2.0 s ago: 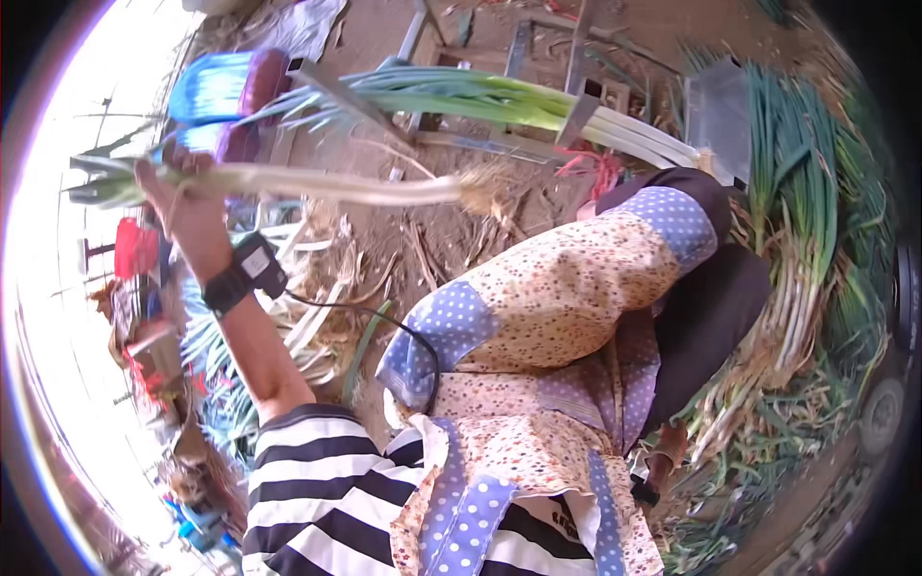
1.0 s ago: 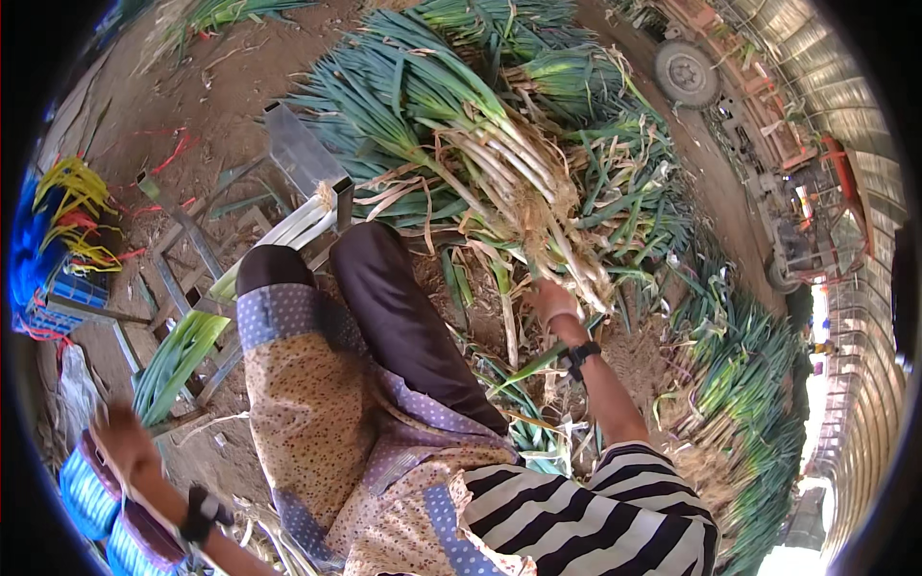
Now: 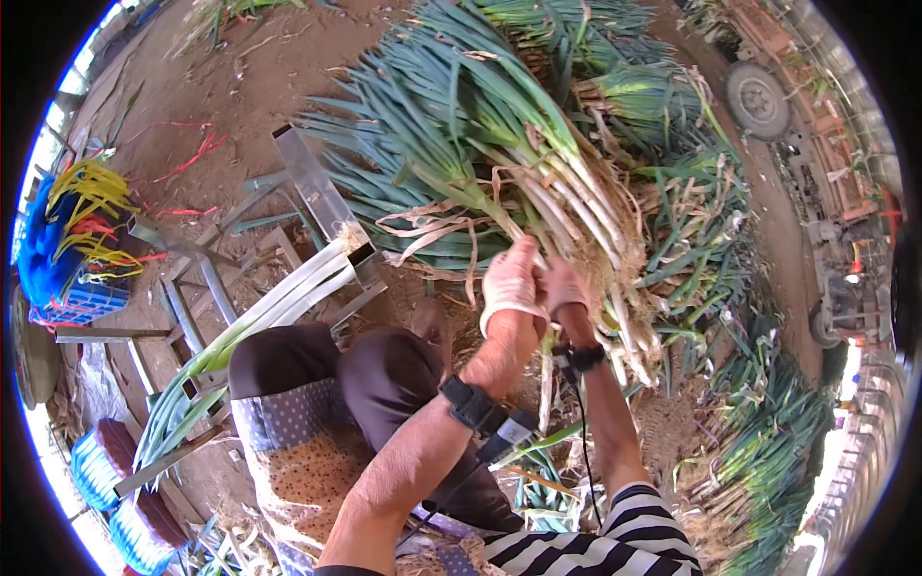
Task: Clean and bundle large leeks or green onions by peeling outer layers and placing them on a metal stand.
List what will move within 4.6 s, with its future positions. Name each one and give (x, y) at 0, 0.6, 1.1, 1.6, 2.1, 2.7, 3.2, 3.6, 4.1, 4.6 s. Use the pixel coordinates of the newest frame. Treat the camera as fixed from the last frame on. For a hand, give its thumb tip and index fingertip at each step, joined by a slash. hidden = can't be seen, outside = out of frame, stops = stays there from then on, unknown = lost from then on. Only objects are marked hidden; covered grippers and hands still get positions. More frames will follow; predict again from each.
slender leek with green leaves: (475, 197) (657, 316) (566, 318) (545, 301) (505, 291) (548, 330) (513, 291) (493, 313) (452, 273) (472, 294)
left hand: (526, 235)/(528, 254) (624, 429)/(609, 440) (523, 224)/(560, 216) (545, 267)/(562, 251) (438, 250)/(517, 266) (520, 280)/(594, 281) (479, 215)/(515, 231) (446, 215)/(480, 227) (367, 232)/(445, 231) (368, 243)/(475, 281)
right hand: (532, 275)/(537, 273) (656, 471)/(676, 448) (570, 452)/(595, 438) (589, 312)/(580, 305) (569, 420)/(576, 406) (511, 414)/(501, 385) (540, 442)/(544, 439) (566, 463)/(571, 462) (598, 420)/(610, 407) (531, 338)/(529, 328)

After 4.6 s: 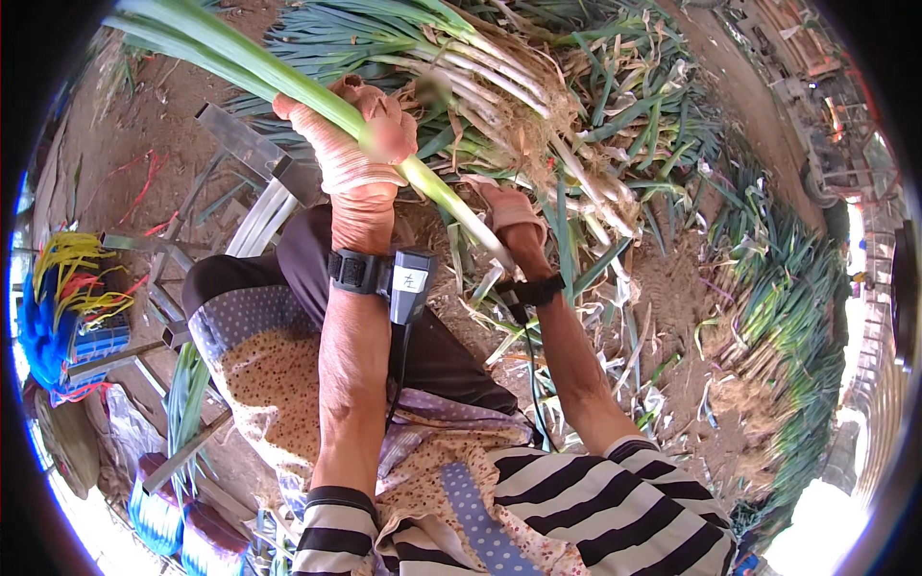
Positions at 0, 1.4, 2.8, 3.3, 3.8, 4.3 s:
slender leek with green leaves: (377, 141) (382, 153) (136, 336) (201, 317) hidden hidden
left hand: (257, 111)/(349, 108) (291, 91)/(316, 94) (140, 372)/(114, 358) (193, 338)/(194, 331) (121, 372)/(110, 346) (427, 108)/(442, 119)
right hand: (482, 196)/(480, 189) (534, 299)/(567, 263) (534, 353)/(544, 348) (533, 356)/(543, 354) (538, 203)/(545, 201) (510, 87)/(528, 84)

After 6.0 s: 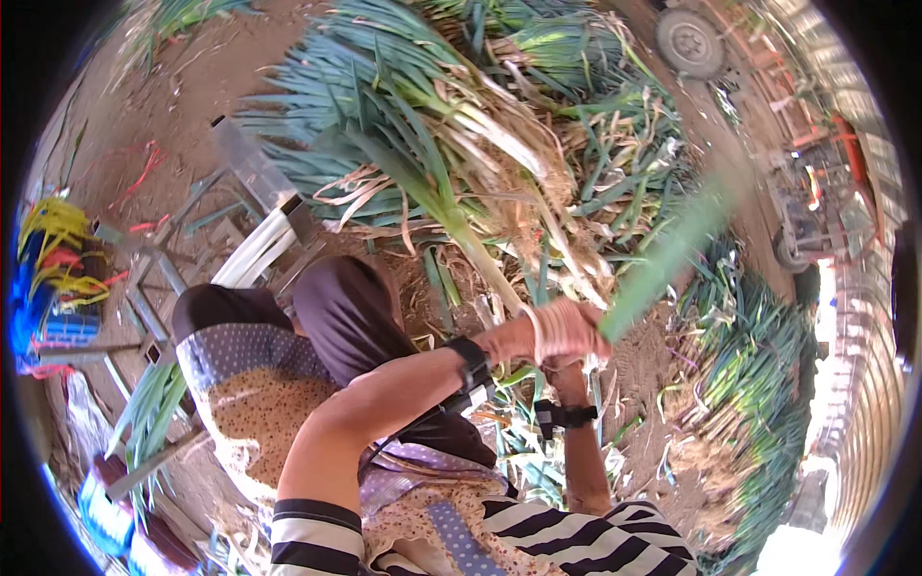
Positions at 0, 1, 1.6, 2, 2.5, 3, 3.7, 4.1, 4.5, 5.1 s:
thick leek with broad green leaves: (454, 223) (495, 166) (537, 169) (470, 208) (475, 205) (477, 214) (465, 214) (422, 195) (434, 199) (416, 198)
left hand: (588, 344)/(591, 335) (531, 223)/(534, 250) (439, 118)/(462, 140) (424, 125)/(458, 134) (436, 127)/(466, 132) (424, 135)/(498, 152) (413, 125)/(493, 127) (312, 113)/(428, 98) (400, 102)/(424, 120) (398, 104)/(396, 113)
right hand: (538, 336)/(539, 329) (585, 335)/(598, 323) (604, 361)/(587, 347) (529, 383)/(539, 384) (538, 213)/(525, 200) (563, 338)/(570, 340) (730, 246)/(745, 247) (513, 332)/(543, 291) (489, 313)/(495, 309) (543, 421)/(549, 411)

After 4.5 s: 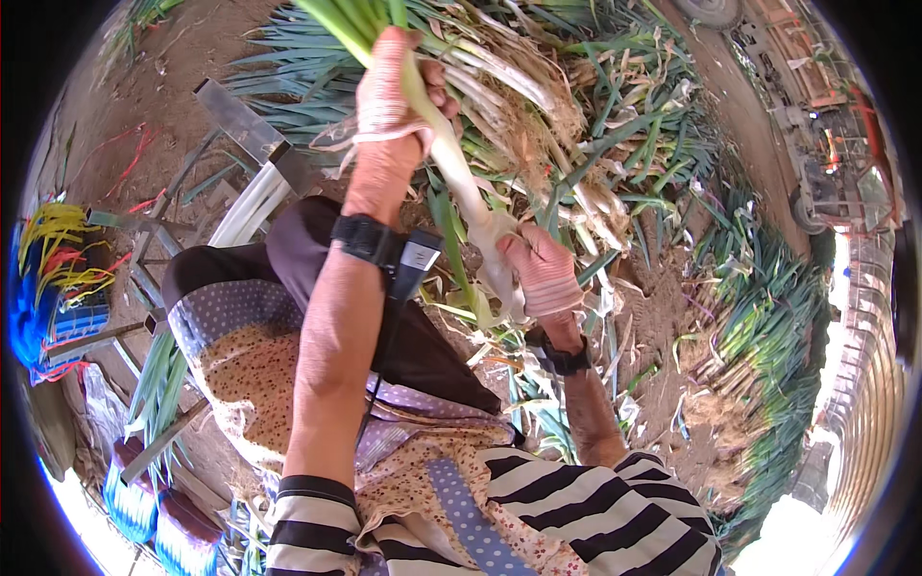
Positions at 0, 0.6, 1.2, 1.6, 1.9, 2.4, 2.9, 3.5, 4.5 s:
thick leek with broad green leaves: (429, 122) (412, 118) (384, 105) (382, 120) (401, 117) (386, 106) (398, 94) (389, 94) (400, 101)
left hand: (390, 29)/(420, 48) (392, 36)/(391, 46) (326, 29)/(337, 35) (342, 56)/(330, 59) (374, 41)/(371, 59) (325, 34)/(346, 22) (324, 40)/(396, 26) (355, 41)/(410, 40) (368, 40)/(409, 42)
right hand: (499, 251)/(506, 246) (557, 369)/(564, 357) (601, 357)/(641, 332) (521, 261)/(555, 231) (525, 285)/(565, 285) (625, 362)/(644, 341) (528, 281)/(565, 249) (470, 231)/(511, 199) (490, 235)/(514, 226)

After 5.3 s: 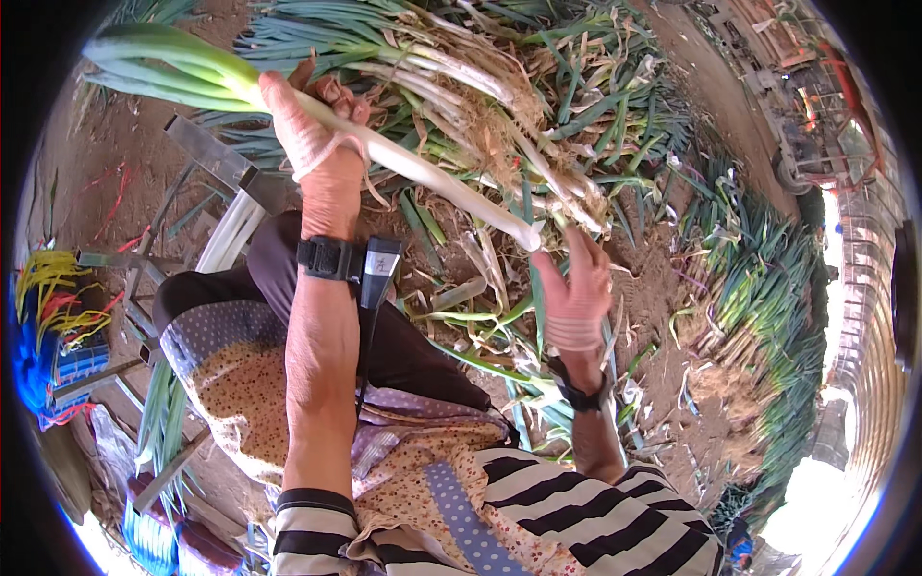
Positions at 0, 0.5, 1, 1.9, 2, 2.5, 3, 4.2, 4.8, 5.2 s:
thick leek with broad green leaves: (346, 132) (350, 108) (331, 113) (316, 130) (313, 136) (331, 128) (333, 107) (352, 110) (395, 122) (329, 122)
left hand: (270, 74)/(320, 64) (284, 72)/(350, 45) (263, 78)/(345, 42) (203, 100)/(297, 43) (202, 106)/(295, 47) (264, 71)/(311, 61) (276, 79)/(334, 51) (316, 58)/(394, 62) (373, 80)/(420, 97) (282, 65)/(348, 90)
right hand: (530, 256)/(563, 225) (471, 176)/(476, 172) (450, 220)/(460, 195) (560, 303)/(580, 292) (547, 290)/(576, 267) (478, 255)/(514, 218) (425, 156)/(435, 150) (465, 176)/(461, 169) (409, 121)/(406, 119) (478, 191)/(472, 183)

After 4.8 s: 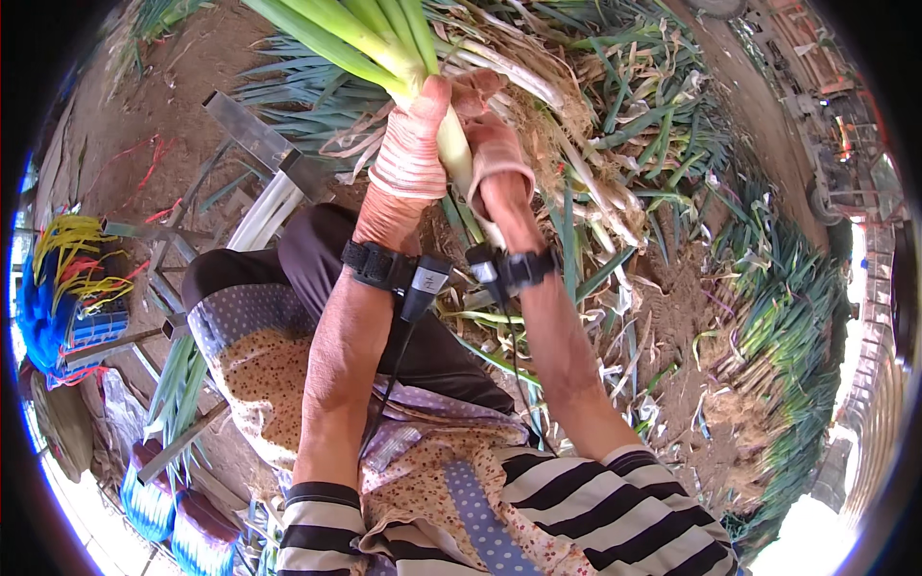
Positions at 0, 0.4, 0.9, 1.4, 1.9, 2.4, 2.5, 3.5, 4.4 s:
thick leek with broad green leaves: (444, 122) (380, 119) (363, 125) (362, 122) (367, 124) (375, 129) (378, 136) (382, 147) (373, 157)
left hand: (429, 81)/(474, 101) (333, 56)/(402, 87) (285, 75)/(360, 98) (281, 81)/(385, 67) (292, 85)/(385, 75) (288, 66)/(374, 58) (295, 66)/(393, 61) (293, 54)/(357, 65) (270, 65)/(348, 60)
right hand: (456, 122)/(453, 119) (521, 198)/(515, 190) (478, 212)/(487, 186) (497, 237)/(497, 226) (449, 209)/(447, 196) (561, 313)/(568, 300) (541, 296)/(568, 259) (562, 331)/(571, 320) (554, 322)/(550, 329)

